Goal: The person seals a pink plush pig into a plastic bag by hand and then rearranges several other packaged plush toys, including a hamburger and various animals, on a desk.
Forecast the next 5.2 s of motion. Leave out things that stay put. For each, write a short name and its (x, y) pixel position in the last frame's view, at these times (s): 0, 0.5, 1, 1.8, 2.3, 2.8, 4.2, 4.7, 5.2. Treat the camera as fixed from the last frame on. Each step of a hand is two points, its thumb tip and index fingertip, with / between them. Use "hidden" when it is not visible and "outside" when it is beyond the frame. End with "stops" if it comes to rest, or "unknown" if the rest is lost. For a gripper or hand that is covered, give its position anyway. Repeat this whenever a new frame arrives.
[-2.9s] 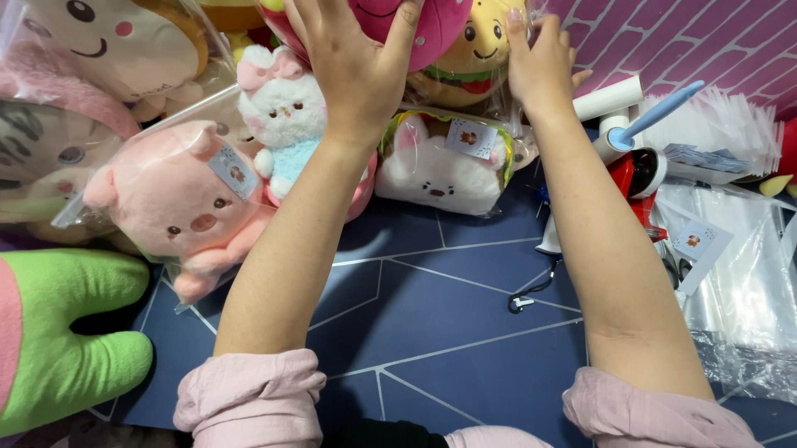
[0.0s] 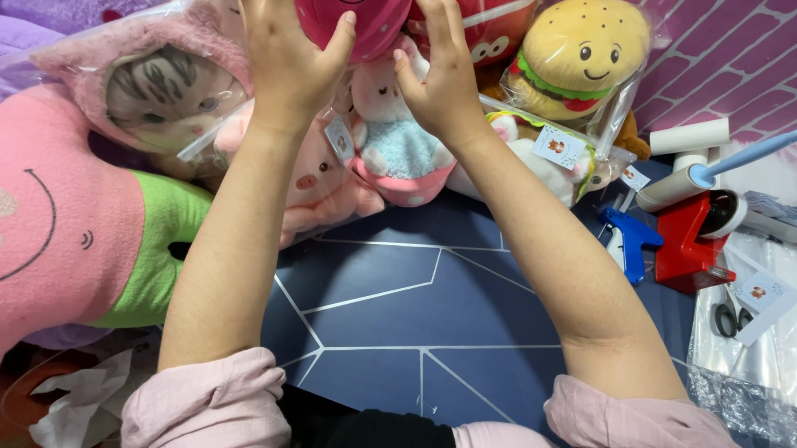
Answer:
pink strawberry plush: (355, 19) (361, 17) (373, 13) (358, 20) (350, 10) stops
bagged pink pig plush: (309, 174) (309, 174) (309, 174) (309, 174) (284, 162) (287, 163) (295, 153) (295, 162) (295, 162)
right hand: (399, 49)/outside (398, 42)/outside (395, 53)/outside (393, 52)/outside (351, 228)/(337, 185) (335, 240)/(324, 187) (349, 262)/(333, 215) (456, 256)/(448, 237) (576, 211)/(582, 196)

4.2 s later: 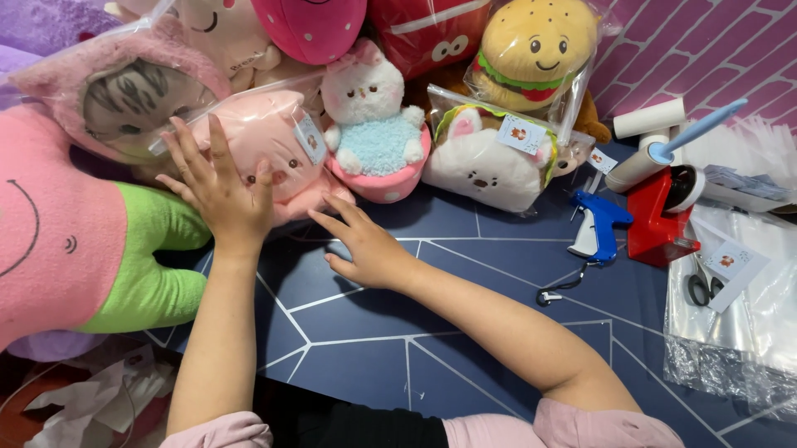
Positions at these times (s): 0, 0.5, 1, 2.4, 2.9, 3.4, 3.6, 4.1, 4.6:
bagged pink pig plush: (268, 156) (283, 161) stops
left hand: (272, 159)/(211, 116) (275, 166)/(213, 126) (421, 205)/(417, 173) (476, 208)/(498, 165) (472, 207)/(493, 172) (478, 193)/(497, 153) (479, 192)/(498, 148) (411, 208)/(430, 152) (390, 173)/(418, 139)
right hand: (329, 259)/(310, 214) (429, 245)/(421, 228) (543, 195)/(547, 181) (559, 122)/(560, 126) (558, 122)/(563, 121) (565, 138)/(575, 122) (561, 157)/(583, 142) (526, 206)/(557, 176) (520, 213)/(551, 185)

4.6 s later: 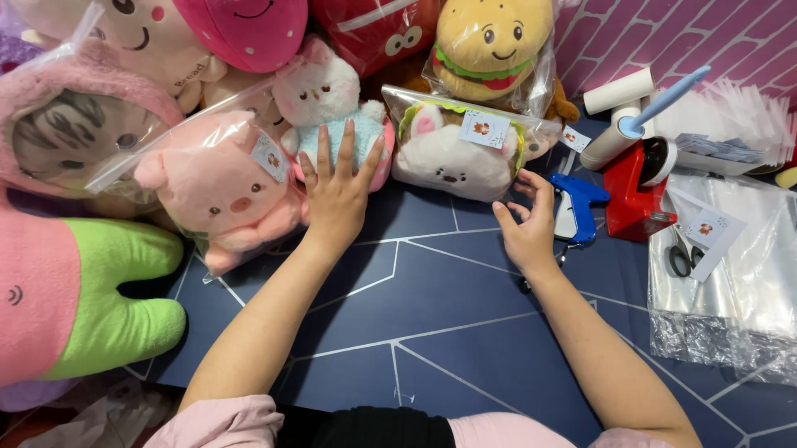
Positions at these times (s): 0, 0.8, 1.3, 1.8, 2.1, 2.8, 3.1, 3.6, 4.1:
bagged pink pig plush: (220, 185) (220, 185) (220, 185) (220, 185) (220, 185) (227, 169) (225, 168) (225, 179) (225, 179)
left hand: (359, 175)/(381, 139) (305, 57)/outside (258, 37)/outside (274, 48)/outside (240, 83)/(129, 19) (297, 206)/(229, 156) (293, 211)/(221, 157) (149, 209)/(86, 166) (66, 172)/(20, 141)

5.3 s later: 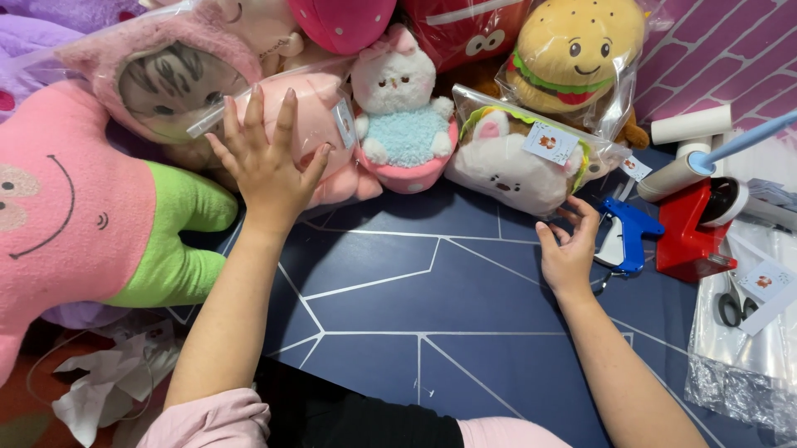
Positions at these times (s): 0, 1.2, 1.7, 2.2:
pink and green Patrick starfish plush: (90, 219) (86, 219) (99, 195) (104, 197)
left hand: (329, 146)/(290, 95) (145, 234)/(31, 272) (148, 218)/(80, 228) (210, 247)/(146, 227)

